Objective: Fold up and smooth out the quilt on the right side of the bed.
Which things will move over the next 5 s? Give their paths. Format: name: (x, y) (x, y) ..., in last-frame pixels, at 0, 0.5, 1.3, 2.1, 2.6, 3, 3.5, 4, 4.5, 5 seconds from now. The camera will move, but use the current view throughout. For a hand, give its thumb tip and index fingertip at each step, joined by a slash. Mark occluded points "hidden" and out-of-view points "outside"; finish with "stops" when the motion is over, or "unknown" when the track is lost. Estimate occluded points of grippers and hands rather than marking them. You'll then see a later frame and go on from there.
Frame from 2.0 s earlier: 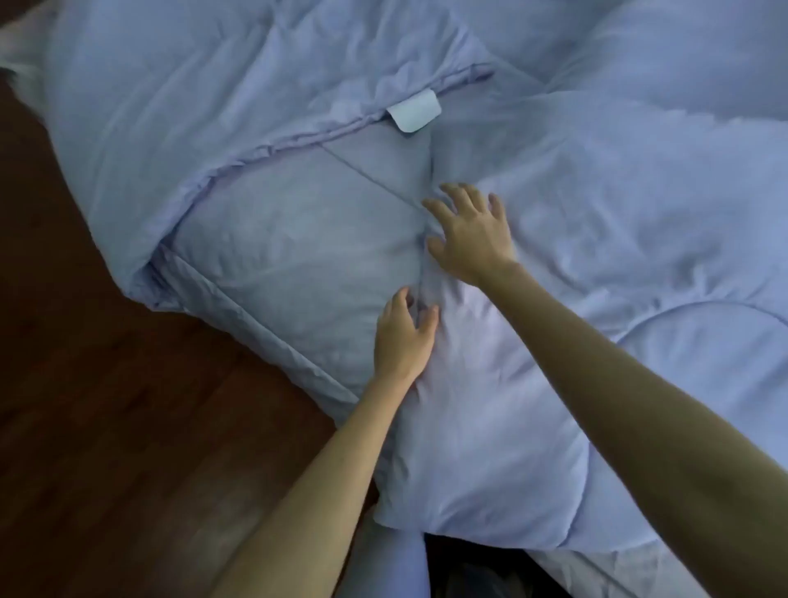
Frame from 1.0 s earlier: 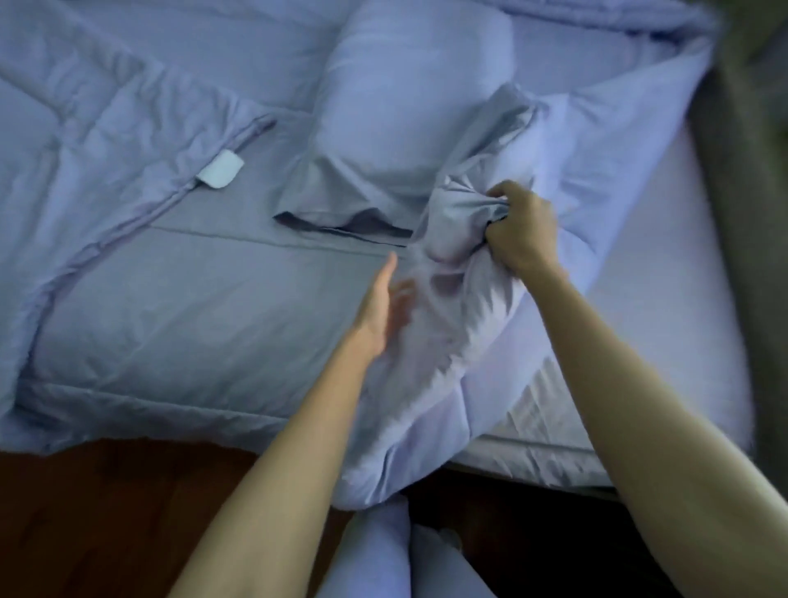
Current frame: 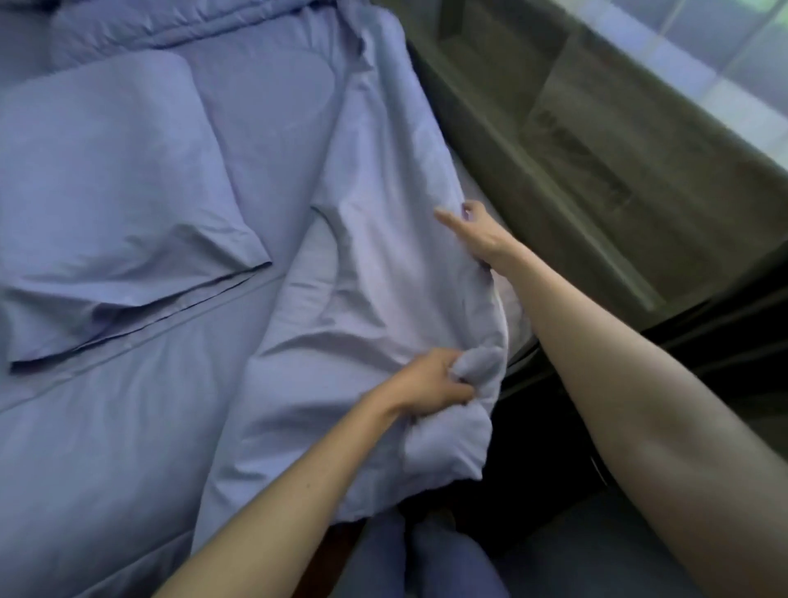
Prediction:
lavender quilt: (271, 321) (371, 278) (13, 336) (13, 336) (13, 336) (13, 336) (13, 336) outside outside outside
left hand: (467, 390)/(473, 385) (678, 398)/(665, 358) (382, 323)/(376, 293) outside outside outside outside outside outside outside
right hand: (429, 214)/(453, 214) (600, 194)/(600, 166) (482, 262)/(473, 245) outside outside outside outside outside outside outside

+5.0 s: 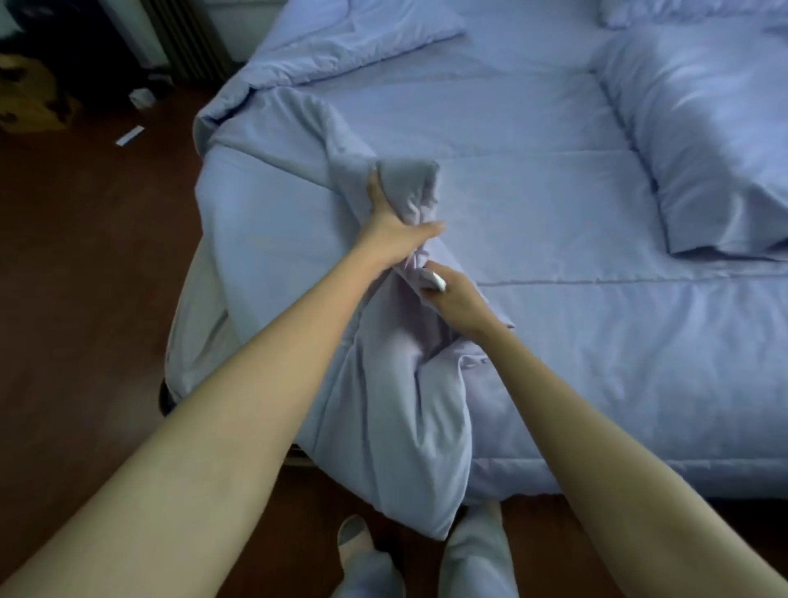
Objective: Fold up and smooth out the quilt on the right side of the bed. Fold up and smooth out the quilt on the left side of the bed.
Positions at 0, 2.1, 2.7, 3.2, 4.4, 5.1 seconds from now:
lavender quilt: (492, 234) (354, 297) (498, 211) stops
left hand: (429, 221)/(370, 173) outside/(4, 468) outside outside outside outside
right hand: (423, 293)/(420, 289) (187, 532)/(194, 491) outside outside (64, 3)/outside outside

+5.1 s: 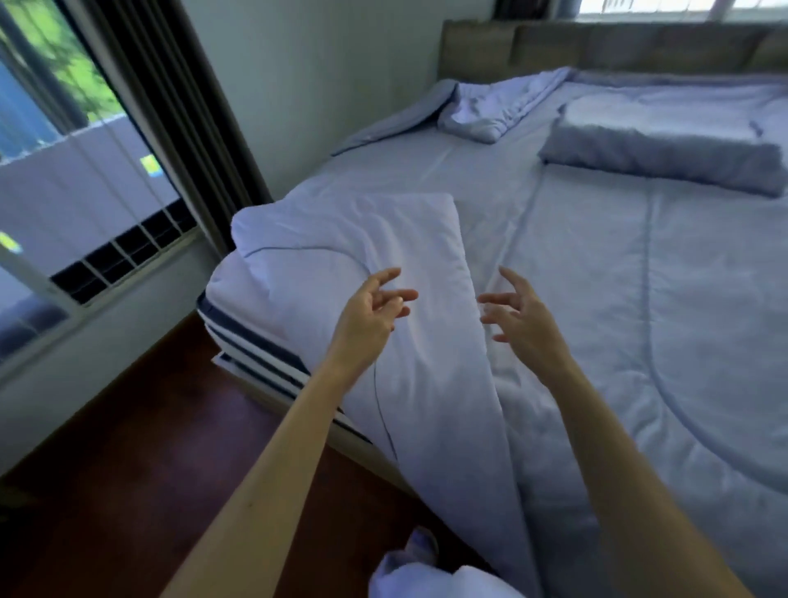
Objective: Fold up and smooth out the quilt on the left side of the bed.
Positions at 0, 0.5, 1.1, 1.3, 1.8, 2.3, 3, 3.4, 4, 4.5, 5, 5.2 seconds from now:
lavender quilt: (554, 259) (554, 259) (464, 272) (456, 256) (404, 261) (350, 282) (245, 356) (524, 280) stops
left hand: (396, 292)/(402, 266) (445, 264)/(456, 253) (417, 296)/(450, 274) (426, 273)/(461, 274) unknown
right hand: (485, 304)/(498, 266) (500, 294)/(522, 275) (430, 338)/(453, 338) (414, 345)/(429, 329) (345, 374)/(357, 352) (242, 457)/(251, 454) (166, 522)/(172, 515) (126, 442)/(141, 423) (49, 246)/(61, 225) (76, 188)/(87, 170) (165, 135)/(169, 119) (188, 123)/(185, 110)

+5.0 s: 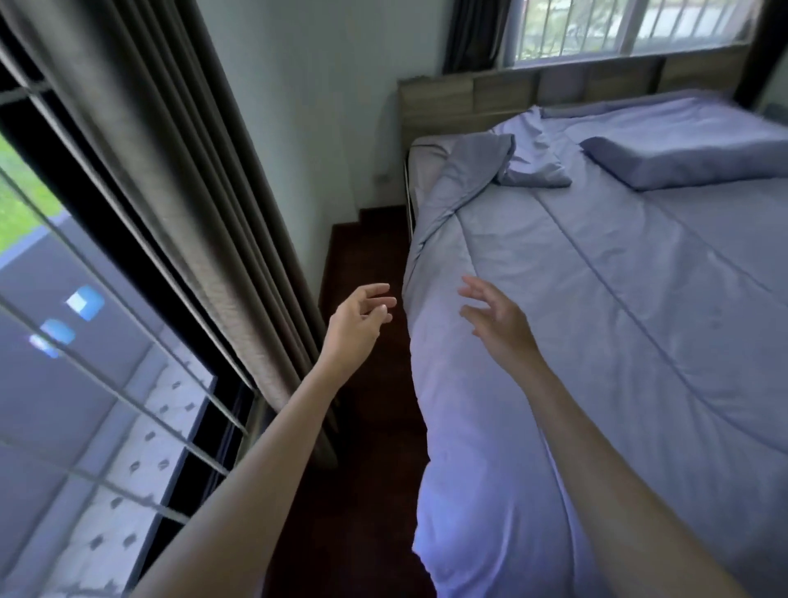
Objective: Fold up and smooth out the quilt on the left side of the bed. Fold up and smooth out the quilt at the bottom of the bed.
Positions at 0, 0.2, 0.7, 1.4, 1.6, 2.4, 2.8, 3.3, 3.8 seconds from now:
lavender quilt: (616, 308) (616, 308) (616, 308) (616, 308) (616, 308) (616, 308) (530, 168) (502, 154) (488, 137)
left hand: (382, 303)/(386, 283) (374, 271)/(381, 256) (380, 203)/(389, 191) (424, 152)/(431, 140) (429, 152)/(438, 141) (457, 117)/(464, 115) (501, 119)/(507, 120) (492, 159)/(510, 158) (482, 135)/(488, 141)
right hand: (463, 304)/(456, 275) (453, 268)/(445, 249) (431, 209)/(438, 190) (459, 153)/(473, 140) (467, 159)/(481, 148) (497, 147)/(506, 148) (499, 167)/(505, 176) (442, 160)/(452, 156) (431, 158)/(440, 161)

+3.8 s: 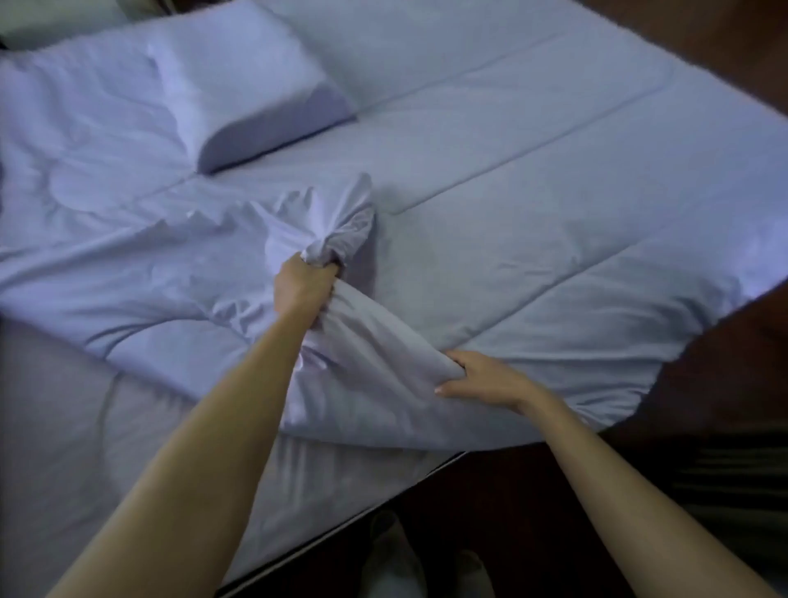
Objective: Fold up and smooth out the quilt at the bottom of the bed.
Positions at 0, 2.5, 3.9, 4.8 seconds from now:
lavender quilt: (406, 222) (298, 351) (179, 354) (208, 359)
left hand: (329, 265)/(314, 268) outside outside (156, 428)/(146, 401)
right hand: (431, 388)/(419, 366) (429, 597)/outside (163, 346)/(164, 318) (248, 353)/(263, 323)

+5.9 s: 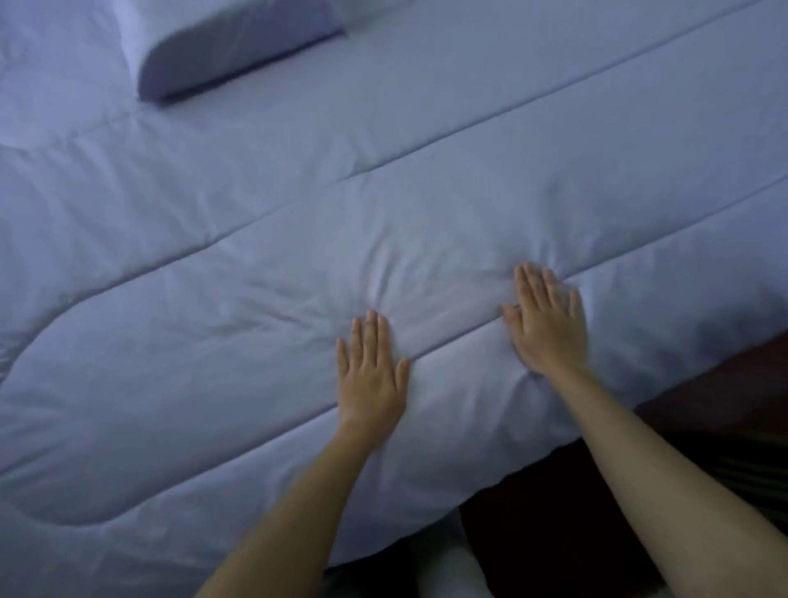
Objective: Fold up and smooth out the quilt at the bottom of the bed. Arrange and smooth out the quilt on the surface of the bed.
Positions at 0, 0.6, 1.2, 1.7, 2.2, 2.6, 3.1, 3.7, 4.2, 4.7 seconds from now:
lavender quilt: (382, 247) (415, 230) (460, 202) (475, 133) (475, 133) (475, 133) (475, 133) (475, 133) (475, 133) (522, 191)
left hand: (402, 358)/(376, 325) (315, 240)/(284, 219) (508, 238)/(477, 214) outside outside outside outside outside outside outside
right hand: (508, 307)/(522, 275) (400, 249)/(405, 219) (643, 246)/(659, 218) outside outside outside outside outside outside outside

